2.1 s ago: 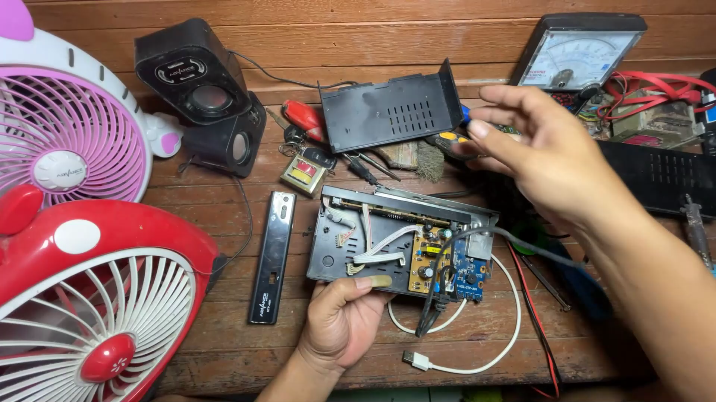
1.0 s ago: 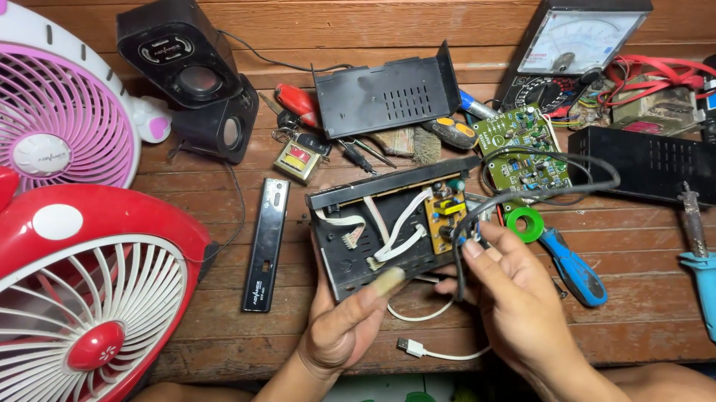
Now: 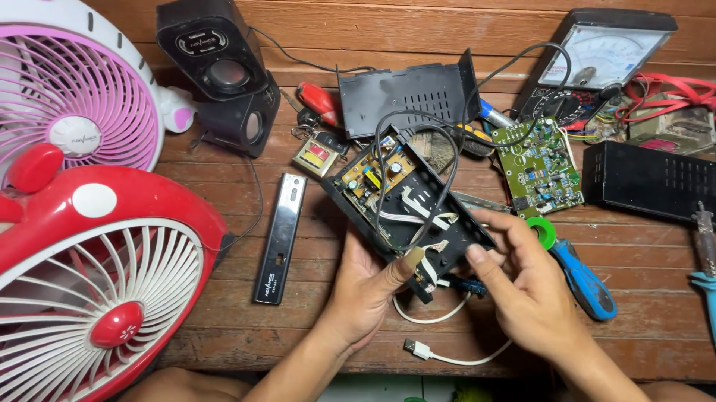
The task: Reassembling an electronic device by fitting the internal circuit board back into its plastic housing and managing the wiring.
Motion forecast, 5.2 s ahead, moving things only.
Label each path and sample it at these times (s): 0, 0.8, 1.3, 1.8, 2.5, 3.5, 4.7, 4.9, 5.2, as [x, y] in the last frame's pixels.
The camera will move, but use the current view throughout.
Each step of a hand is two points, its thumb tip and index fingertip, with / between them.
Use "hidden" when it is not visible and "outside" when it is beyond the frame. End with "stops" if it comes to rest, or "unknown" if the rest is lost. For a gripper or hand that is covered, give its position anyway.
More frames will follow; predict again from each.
open black device housing with power board: [408, 214] [438, 198] [430, 185] [436, 192] [437, 195] [442, 187] [448, 173] stops
left hand: [415, 257]/[384, 199] [376, 226]/[380, 194] [370, 212]/[375, 184] [373, 216]/[374, 183] [375, 218]/[377, 189] [371, 214]/[377, 175] [387, 210]/[380, 169] [386, 209]/[376, 170] [404, 235]/[371, 168]
right hand: [474, 254]/[471, 215] [510, 207]/[525, 154] [483, 252]/[515, 166] [492, 237]/[501, 209] [492, 235]/[502, 216] [504, 229]/[512, 214] [501, 217]/[514, 201] [499, 217]/[513, 201] [493, 222]/[513, 188]

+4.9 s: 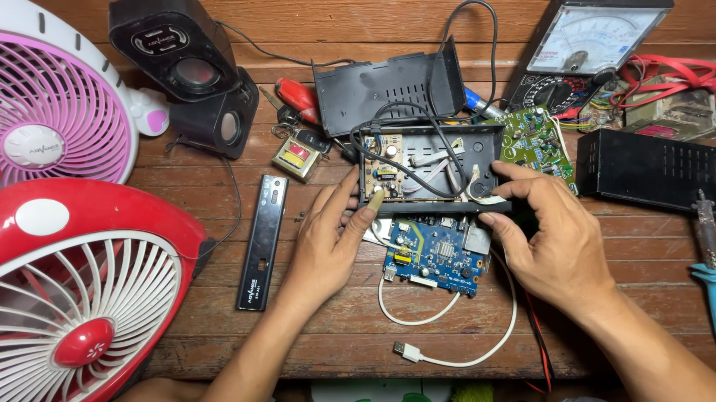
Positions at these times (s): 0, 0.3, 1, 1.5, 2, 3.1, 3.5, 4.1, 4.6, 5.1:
open black device housing with power board: [432, 168] [432, 167] [430, 169] [440, 162] [434, 172] [429, 175] [431, 176] [426, 175] [423, 156] [416, 154]
silver metal tray: hidden hidden [421, 234] [424, 243] [426, 248] [426, 251] [426, 251] [426, 251] [431, 255] [435, 267]
black power cord: [432, 119] [433, 121] [433, 121] [449, 104] [436, 117] [435, 132] [435, 132] [432, 129] [426, 116] [425, 106]
left hand: [368, 208]/[360, 166] [391, 233]/[355, 165] [369, 223]/[356, 175] [373, 251]/[357, 193] [396, 264]/[360, 226] [374, 236]/[352, 195] [380, 244]/[357, 203] [389, 249]/[357, 197] [383, 254]/[344, 185] [383, 262]/[362, 209]
right hand: [487, 212]/[501, 195] [481, 217]/[501, 182] [470, 214]/[480, 193] [486, 207]/[498, 194] [483, 215]/[492, 205] [513, 234]/[531, 213] [493, 256]/[508, 224] [479, 216]/[481, 188] [490, 184]/[485, 171] [480, 192]/[479, 176]

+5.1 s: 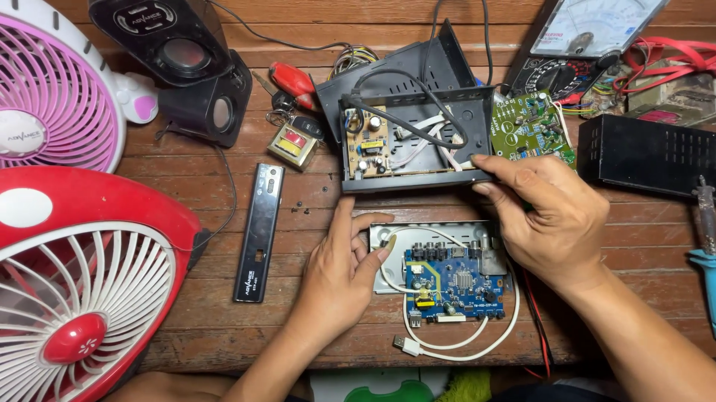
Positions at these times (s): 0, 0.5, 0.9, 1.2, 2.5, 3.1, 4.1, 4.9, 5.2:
open black device housing with power board: [416, 140] [416, 149] [410, 161] [411, 170] stops
blue circuit board: [455, 283] [455, 283] [455, 283] [455, 283] [464, 284] [473, 278] [459, 268] [455, 264] [454, 262]
black power cord: [425, 89] [422, 100] [412, 121] stops
left hand: [382, 251]/[360, 197] [397, 250]/[381, 217] [389, 247]/[382, 225] [384, 244]/[373, 228] [424, 295]/[399, 277] [420, 314]/[403, 283] [426, 294]/[387, 288] [431, 296]/[382, 285] [424, 284]/[380, 289]
right hand: [480, 179]/[479, 162] [482, 178]/[484, 158] [469, 195]/[470, 165] [492, 231]/[496, 199] [478, 320]/[480, 242] [492, 316]/[498, 238] [473, 305]/[490, 231] [473, 296]/[496, 240] [466, 292]/[491, 241]

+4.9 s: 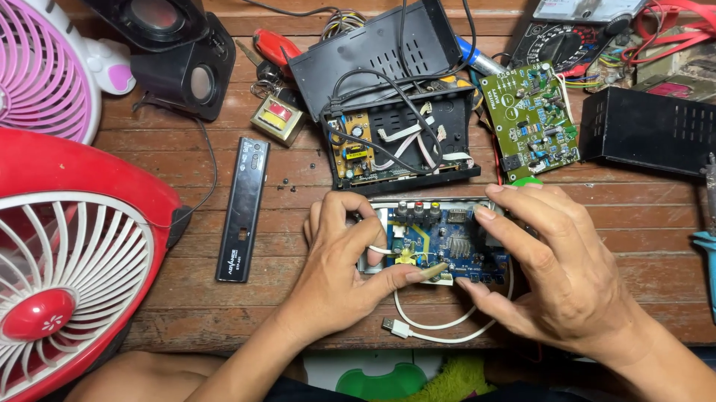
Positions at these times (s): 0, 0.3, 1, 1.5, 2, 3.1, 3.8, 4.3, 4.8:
blue circuit board: [445, 242] [444, 241] [448, 232] [444, 221] [443, 219] [443, 219] [445, 229] stops
left hand: [418, 275]/[369, 265] [412, 263]/[366, 269] [425, 249]/[378, 248] [419, 233]/[372, 242] [410, 225]/[377, 240] [402, 218]/[378, 231] [392, 221]/[381, 243] [393, 224]/[385, 246] [404, 233]/[389, 254]
right hand: [463, 275]/[487, 215] [455, 271]/[481, 215] [460, 259]/[489, 207] [454, 242]/[480, 186] [434, 267]/[461, 169] [444, 252]/[466, 176] [444, 259]/[459, 186] [438, 259]/[462, 185] [437, 262]/[462, 191]

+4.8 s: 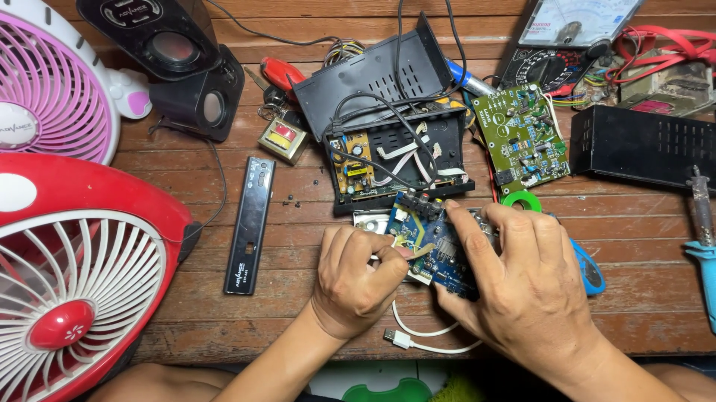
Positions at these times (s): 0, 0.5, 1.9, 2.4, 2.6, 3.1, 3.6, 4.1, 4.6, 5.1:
open black device housing with power board: [398, 159] [398, 159] [398, 159] [398, 159] [398, 159] [402, 162] [407, 166] [405, 163] [421, 157] [441, 181]
blue circuit board: [440, 243] [457, 249] [440, 270] stops
black power cord: [399, 115] [399, 115] [399, 115] [399, 115] [399, 115] [401, 112] [417, 101] [410, 100] [411, 101] [425, 112]
left hand: [403, 244]/[389, 265] [413, 264]/[387, 232] [382, 257]/[383, 256] [353, 200]/[324, 184] [364, 206]/[324, 177] [353, 199]/[337, 178] [375, 214]/[350, 182] [361, 206]/[341, 206] [369, 216]/[347, 214] [395, 237]/[365, 232]
right hand: [435, 273]/[457, 205] [458, 286]/[458, 206] [459, 312]/[432, 229] [469, 221]/[477, 180] [464, 198]/[474, 169] [464, 197]/[469, 172] [463, 199]/[472, 164] [455, 208]/[473, 167] [486, 199]/[509, 183] [506, 235]/[526, 214]

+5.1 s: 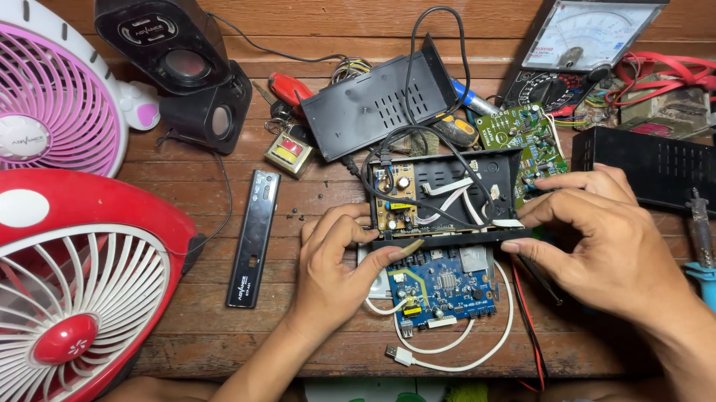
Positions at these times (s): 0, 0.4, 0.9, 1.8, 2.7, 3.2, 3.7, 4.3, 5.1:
open black device housing with power board: [445, 198] [444, 197] [451, 204] [451, 203] [455, 192] [464, 186] [480, 176] [479, 195] [484, 197]
black power cord: [431, 130] [431, 131] [433, 133] [433, 133] [429, 128] [431, 125] [419, 131] [411, 160] [374, 168]
left hand: [398, 252]/[369, 245] [399, 253]/[370, 245] [399, 256]/[372, 246] [399, 257]/[369, 246] [397, 255]/[373, 240] [397, 254]/[383, 243] [424, 270]/[399, 248] [413, 258]/[390, 217] [330, 202]/[325, 189]
right hand: [508, 251]/[529, 231] [506, 241]/[528, 205] [491, 236]/[517, 190] [480, 261]/[513, 191] [483, 253]/[533, 181] [497, 243]/[544, 173] [523, 213]/[525, 165] [499, 224]/[491, 181] [533, 192]/[508, 167]

